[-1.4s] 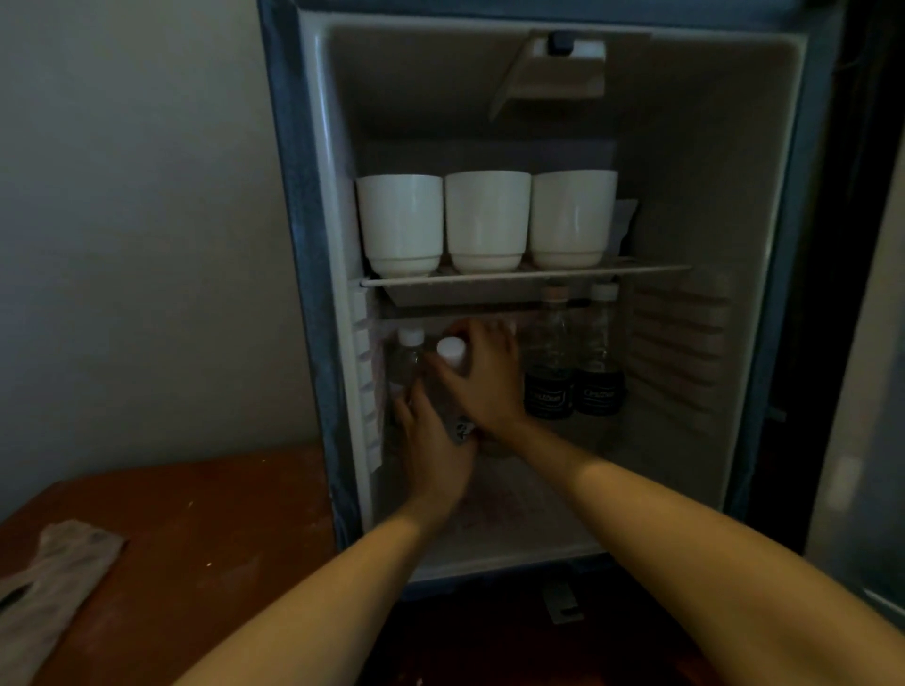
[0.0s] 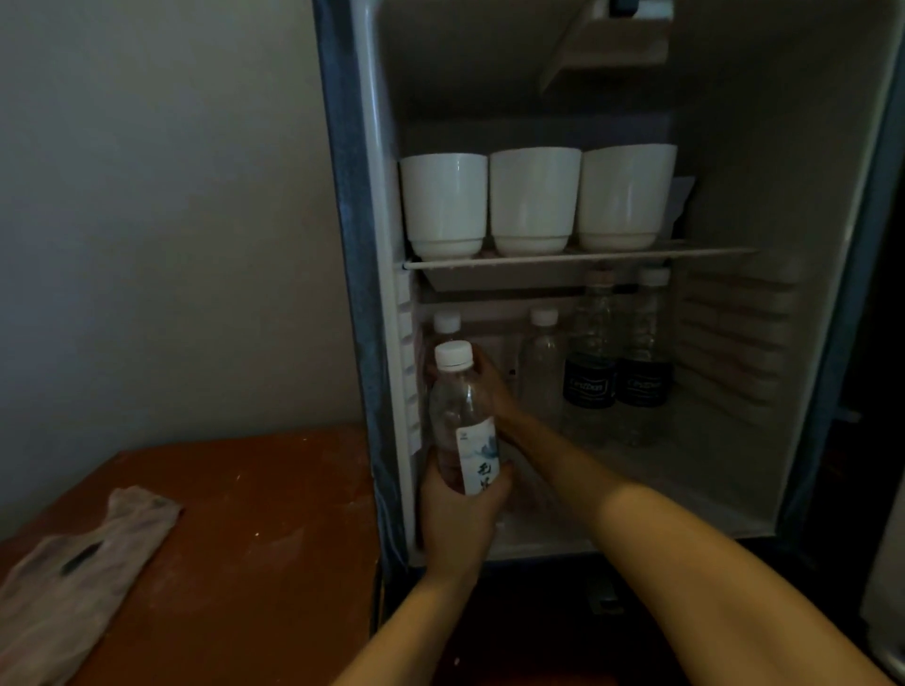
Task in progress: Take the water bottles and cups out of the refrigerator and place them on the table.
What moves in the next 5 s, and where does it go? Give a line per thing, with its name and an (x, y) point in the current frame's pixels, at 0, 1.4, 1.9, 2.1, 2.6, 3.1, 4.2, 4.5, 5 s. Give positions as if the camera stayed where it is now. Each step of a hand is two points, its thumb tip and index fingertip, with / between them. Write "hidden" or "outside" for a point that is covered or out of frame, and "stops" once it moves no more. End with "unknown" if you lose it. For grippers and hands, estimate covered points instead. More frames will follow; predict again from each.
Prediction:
small water bottle with white label: (464, 431) outside outside outside outside outside outside stops
small water bottle with white label: (444, 354) outside outside outside (30, 509) (41, 497) (39, 506) stops
left hand: (508, 468)/(478, 437) outside outside outside outside (14, 607)/outside (479, 485)/(465, 451) (548, 421)/(535, 400) (542, 448)/(521, 403)
right hand: (449, 372)/(454, 352) outside outside outside (12, 528)/(70, 462) (18, 528)/(80, 467) (513, 374)/(504, 372) (519, 323)/(529, 294) (514, 323)/(524, 288)

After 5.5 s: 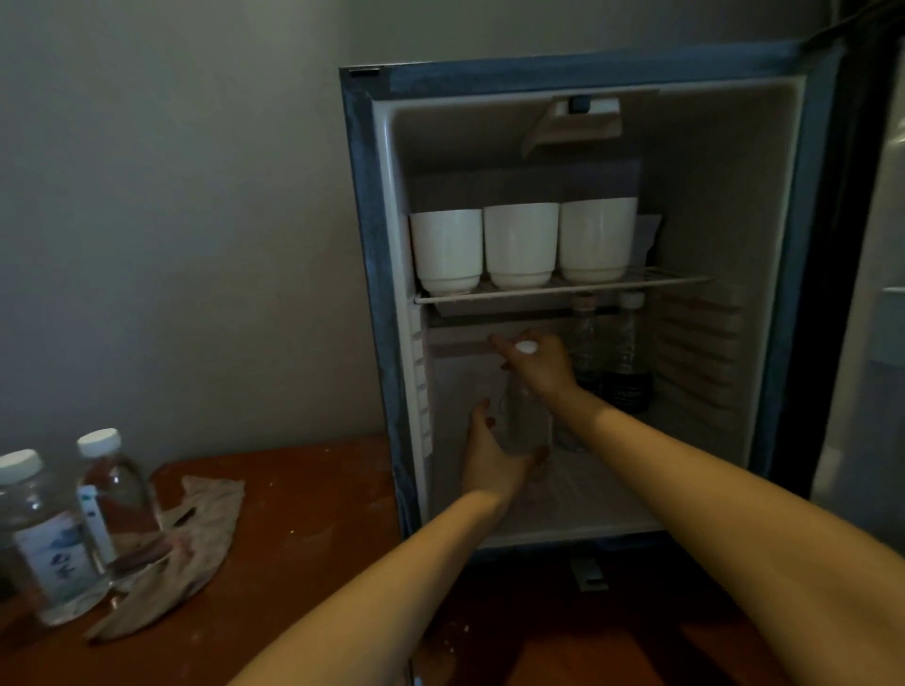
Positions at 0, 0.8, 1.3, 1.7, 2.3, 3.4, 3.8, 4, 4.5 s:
small clear water bottle: (527, 410) (495, 438) (495, 446) (496, 444) (418, 525) outside outside outside outside
green-label water bottle: (585, 361) (580, 377) (549, 391) (544, 401) (534, 454) outside outside outside outside
left hand: (548, 439)/(488, 392) (532, 458)/(498, 424) (527, 461)/(499, 427) (530, 482)/(507, 452) (473, 580)/(438, 534) outside outside outside outside
right hand: (490, 340)/(506, 356) (554, 329)/(605, 307) (517, 387)/(557, 352) (510, 398)/(536, 373) (496, 464)/(511, 437) outside outside outside outside/(19, 604)

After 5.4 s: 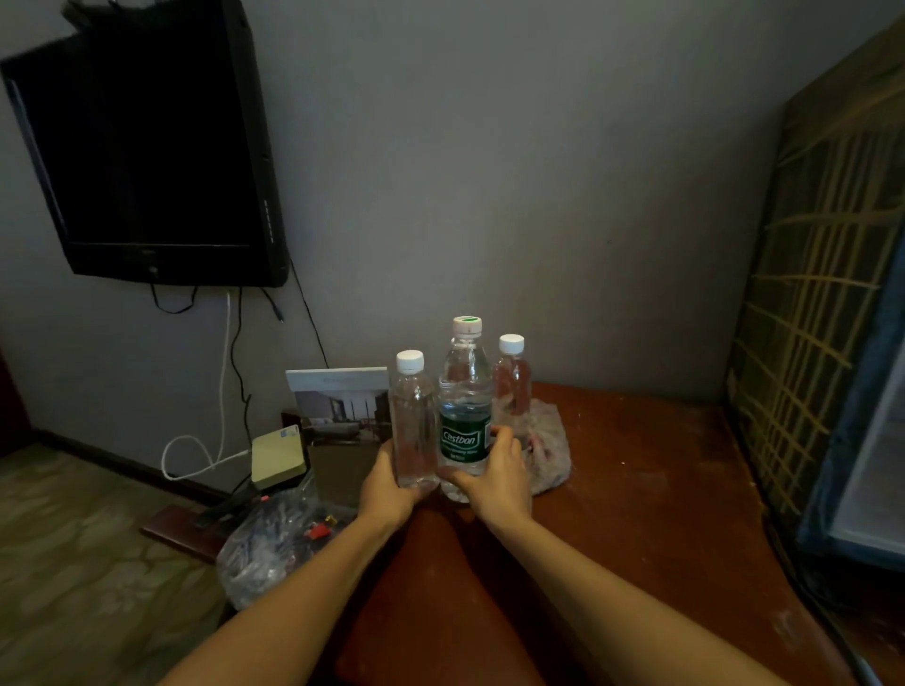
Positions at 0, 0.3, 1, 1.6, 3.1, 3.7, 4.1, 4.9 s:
small clear water bottle: (413, 423) (414, 401) stops
green-label water bottle: outside outside outside outside outside (415, 560) (391, 502) (424, 433)
left hand: (437, 486)/(402, 440) (435, 532)/(425, 476) outside outside outside (451, 641)/(400, 551) (437, 584)/(395, 518) (455, 506)/(392, 449)
right hand: (438, 468)/(485, 432) (485, 493)/(496, 471) outside outside outside (352, 538)/(412, 461) (366, 538)/(410, 464) (452, 469)/(473, 460)

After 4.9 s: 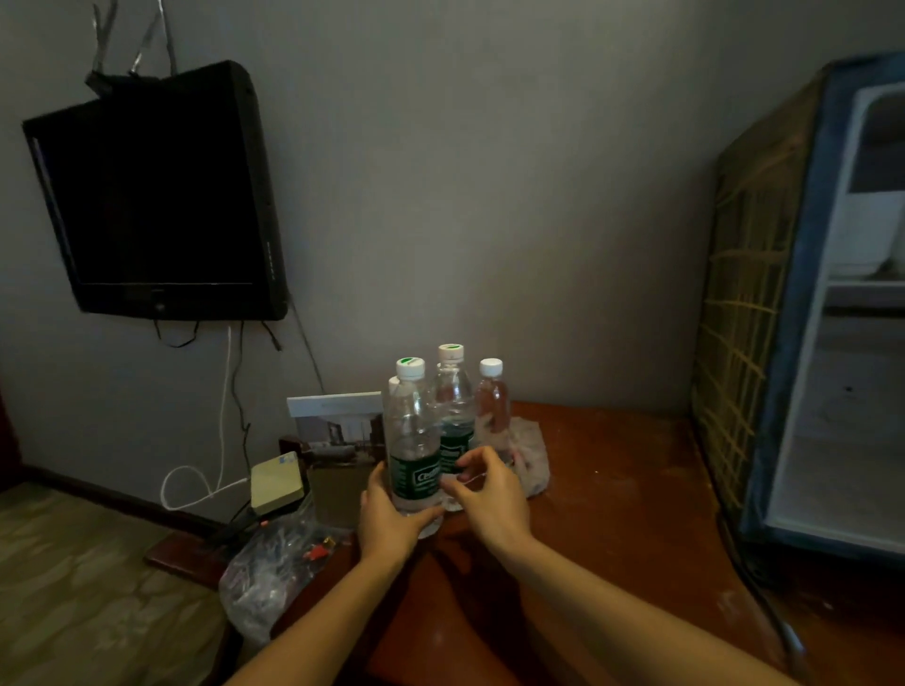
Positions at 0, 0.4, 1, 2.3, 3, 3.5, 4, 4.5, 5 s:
white ceramic mug: (863, 236) (863, 236) (863, 236) (858, 228) (889, 220) (894, 228) (901, 264) (874, 433) (667, 568)
left hand: (444, 514)/(387, 465) (486, 547)/(414, 502) (861, 433)/(849, 392) (876, 306)/(849, 271) (895, 235)/(851, 272) (893, 231)/(831, 261) (865, 285)/(836, 298) (815, 431)/(815, 417) (640, 556)/(637, 537)
right hand: (439, 478)/(457, 469) (597, 451)/(611, 445) outside (852, 201)/(854, 191) (891, 227)/(902, 220) outside outside (876, 395)/(867, 372) (685, 505)/(651, 520)

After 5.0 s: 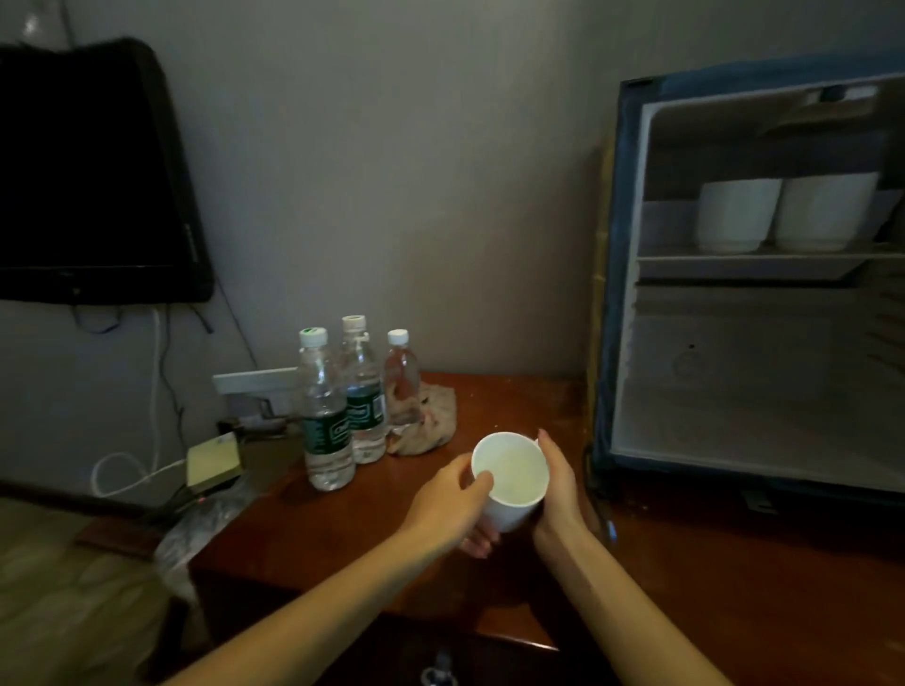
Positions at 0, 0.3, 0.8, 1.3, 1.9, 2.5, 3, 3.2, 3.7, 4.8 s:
white ceramic mug: (509, 481) (398, 501) (285, 517) (283, 500) (277, 478) (290, 476) stops
left hand: (487, 473)/(490, 460) (388, 483)/(376, 451) (237, 492)/(254, 478) (230, 474)/(261, 471) (213, 453)/(254, 455) (231, 451)/(276, 449) (250, 503)/(247, 488) (296, 536)/(281, 505) (590, 386)/(593, 366) (776, 209)/(701, 193)
right hand: (532, 436)/(506, 449) (438, 460)/(401, 476) (333, 476)/(319, 484) (322, 467)/(314, 479) (309, 447)/(329, 451) (351, 445)/(336, 457) (334, 458)/(329, 478) (329, 503)/(334, 507) (617, 372)/(612, 365) (786, 248)/(777, 224)

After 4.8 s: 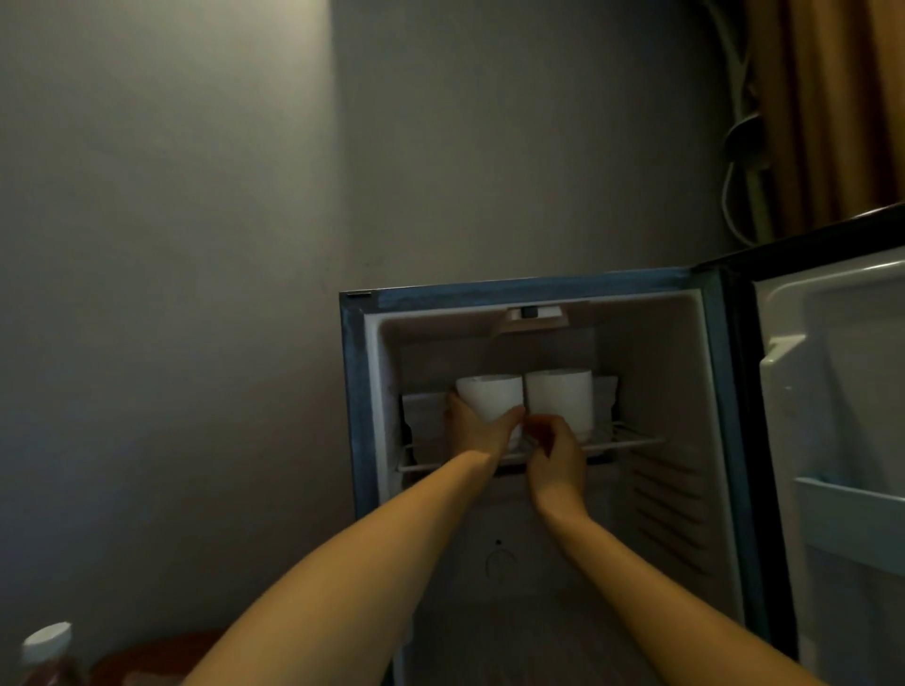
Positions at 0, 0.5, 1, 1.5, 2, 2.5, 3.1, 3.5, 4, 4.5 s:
white ceramic mug: (491, 406) (466, 405) (477, 492) outside outside outside outside outside outside outside
left hand: (522, 406)/(459, 388) (504, 403)/(434, 395) (520, 495)/(450, 453) outside outside outside outside outside outside outside
right hand: (541, 442)/(528, 418) (531, 459)/(509, 439) (517, 431)/(482, 455) (445, 667)/outside outside outside outside outside outside outside

